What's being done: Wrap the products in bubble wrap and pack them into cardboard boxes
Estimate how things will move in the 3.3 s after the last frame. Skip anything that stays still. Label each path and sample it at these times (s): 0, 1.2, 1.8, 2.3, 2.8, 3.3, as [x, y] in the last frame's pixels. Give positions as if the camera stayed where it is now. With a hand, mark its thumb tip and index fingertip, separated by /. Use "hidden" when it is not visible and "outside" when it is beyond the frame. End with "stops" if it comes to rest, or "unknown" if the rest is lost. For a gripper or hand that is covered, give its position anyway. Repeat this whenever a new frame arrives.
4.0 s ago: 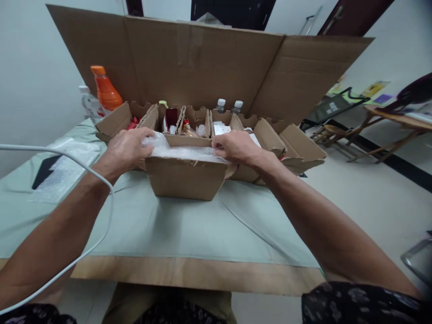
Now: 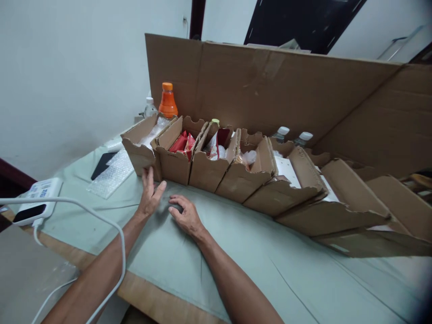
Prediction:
left hand: [163, 181]/[151, 165] [155, 179]/[150, 171] [205, 222]/[208, 209] [214, 236]/[221, 234] [212, 230]/[219, 227] [214, 230]/[216, 226]
right hand: [169, 208]/[166, 204] [185, 187]/[184, 171] [218, 269]/[213, 252] [225, 191]/[224, 168] [219, 164]/[216, 160] [214, 178]/[211, 164]

